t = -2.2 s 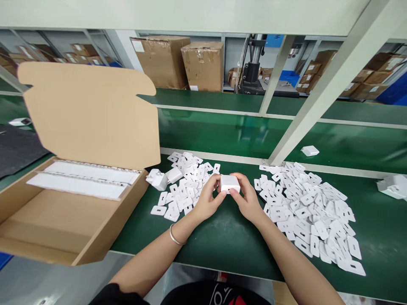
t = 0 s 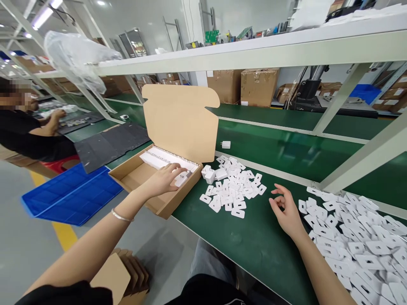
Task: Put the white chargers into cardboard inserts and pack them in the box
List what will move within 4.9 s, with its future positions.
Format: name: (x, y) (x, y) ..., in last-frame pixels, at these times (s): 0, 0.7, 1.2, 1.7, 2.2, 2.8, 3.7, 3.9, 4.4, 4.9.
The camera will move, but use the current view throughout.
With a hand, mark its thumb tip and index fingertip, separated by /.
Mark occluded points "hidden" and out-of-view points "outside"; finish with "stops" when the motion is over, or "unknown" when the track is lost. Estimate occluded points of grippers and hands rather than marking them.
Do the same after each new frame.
white USB charger: (181, 178) (184, 174) (184, 174) (187, 172) (186, 174) (185, 174) hidden hidden hidden hidden
white USB charger: (226, 145) (226, 145) (226, 145) (226, 145) (226, 145) (304, 166) (280, 216) (277, 212) (272, 210) (268, 210)
white slotted cover plate: hidden hidden hidden hidden hidden (310, 258) (304, 258) (302, 253) (277, 219) (264, 218)
left hand: (179, 185)/(186, 172) (180, 180)/(189, 168) (187, 180)/(189, 174) (186, 177)/(192, 167) (187, 178)/(192, 167) (186, 176)/(191, 166) (280, 221)/(285, 213) (280, 217)/(282, 210) (274, 215)/(277, 209) (267, 209)/(272, 203)
right hand: (271, 197)/(273, 185) (263, 200)/(264, 189) (262, 201)/(262, 191) (262, 200)/(263, 190) (261, 201)/(260, 193) (295, 163)/(297, 158) (302, 244)/(295, 227) (311, 253)/(302, 244) (288, 218)/(281, 208) (277, 206)/(271, 200)

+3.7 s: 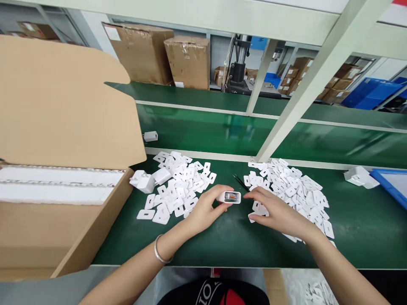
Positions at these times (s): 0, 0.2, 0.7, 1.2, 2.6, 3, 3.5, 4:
white USB charger: (230, 197) (227, 195) (223, 194) stops
white slotted cover plate: (254, 218) (253, 213) (231, 196) (220, 201) (219, 204) (220, 206) (219, 206) (219, 203)
left hand: (231, 202)/(234, 193) (230, 199)/(231, 191) (224, 199)/(227, 191) (217, 197)/(221, 188) (220, 196)/(216, 198) (224, 199)/(223, 194) (222, 199)/(222, 195) (221, 194)/(217, 197)
right hand: (250, 213)/(244, 201) (257, 214)/(250, 211) (236, 197)/(229, 190) (226, 190)/(221, 185) (226, 199)/(225, 190) (227, 199)/(227, 189) (229, 197)/(227, 188) (224, 200)/(225, 190)

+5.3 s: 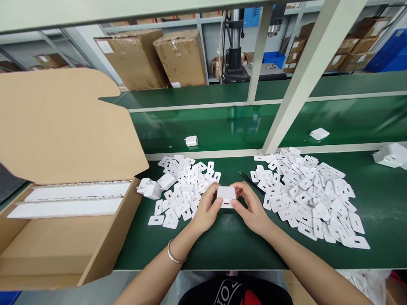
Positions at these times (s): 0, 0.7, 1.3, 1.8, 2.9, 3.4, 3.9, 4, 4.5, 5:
white USB charger: (226, 196) (226, 193) (223, 188) (220, 181) (169, 196) (0, 228) outside outside (8, 229) (8, 229)
white USB charger: (191, 141) (191, 141) (226, 140) (226, 159) (231, 159) stops
white USB charger: hidden hidden hidden hidden (83, 161) (83, 161) (83, 161) (83, 161) (83, 161) (249, 135)
left hand: (222, 195)/(223, 197) (226, 195)/(226, 192) (218, 188)/(222, 182) (213, 182)/(219, 176) (160, 198)/(160, 188) (8, 227)/outside unknown
right hand: (231, 198)/(229, 190) (225, 198)/(227, 189) (226, 144)/(226, 138) (223, 168)/(221, 168) (228, 198)/(227, 175) (236, 181)/(237, 173) (242, 177)/(245, 168) (242, 179)/(245, 169) (239, 187)/(234, 187) (252, 178)/(251, 172)

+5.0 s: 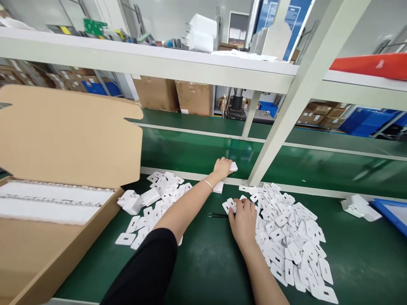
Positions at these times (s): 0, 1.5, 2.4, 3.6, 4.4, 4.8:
white USB charger: (232, 167) (199, 219) (203, 220) (206, 222) (83, 207) outside
left hand: (234, 170)/(233, 164) (202, 216)/(212, 208) (206, 224)/(214, 211) (207, 224)/(216, 212) (134, 198)/(130, 188) outside
right hand: (233, 207)/(233, 201) (207, 227)/(209, 207) (212, 217)/(208, 209) (212, 216)/(209, 211) (209, 218)/(214, 196) (209, 213)/(212, 201)

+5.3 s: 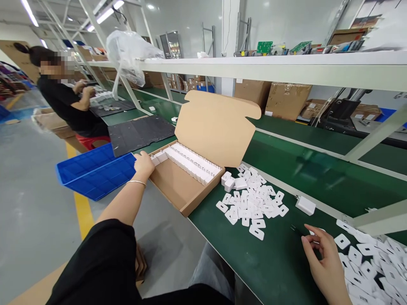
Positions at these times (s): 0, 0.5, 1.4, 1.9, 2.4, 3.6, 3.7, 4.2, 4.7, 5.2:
white USB charger: hidden hidden hidden (251, 158) (251, 158) (271, 213) (272, 220) (279, 233) (281, 235) (280, 239)
white slotted cover plate: hidden hidden hidden hidden (333, 239) (331, 245) (332, 246) (330, 238) (312, 247) (305, 246)
right hand: (306, 237)/(306, 227) (323, 242)/(333, 238) (313, 238)/(321, 236) (312, 239)/(318, 234) (325, 250)/(325, 242) (333, 248)/(327, 238) (334, 248)/(328, 238) (331, 241)/(327, 238) (317, 242)/(309, 242) (313, 241)/(297, 235)

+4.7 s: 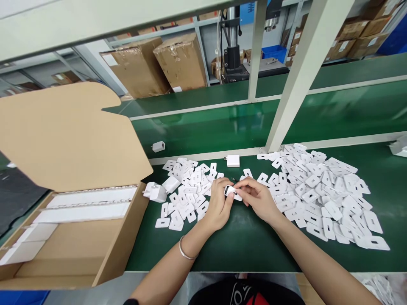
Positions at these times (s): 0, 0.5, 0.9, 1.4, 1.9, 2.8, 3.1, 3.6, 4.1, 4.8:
white USB charger: (230, 191) (229, 196) (235, 191) (233, 190) (221, 189) (225, 184) (231, 182) (235, 190) (240, 188) (132, 189)
white slotted cover plate: (235, 194) (231, 198) (233, 198) (233, 194) (229, 190) (239, 186) (242, 184) (237, 191) hidden hidden
left hand: (232, 192)/(234, 186) (228, 196)/(234, 188) (228, 193)/(236, 181) (227, 188)/(235, 184) (217, 170)/(225, 172) (234, 165)/(233, 154) (226, 171)/(232, 165) (232, 186)/(241, 183) (228, 189)/(239, 177) (121, 197)/(115, 187)
right hand: (235, 188)/(234, 190) (232, 189)/(227, 190) (234, 191)/(234, 187) (234, 189)/(234, 190) (231, 189)/(230, 188) (245, 182)/(240, 183) (247, 179)/(243, 183) (238, 185)/(239, 187) (234, 193)/(241, 181) (246, 177)/(253, 161)

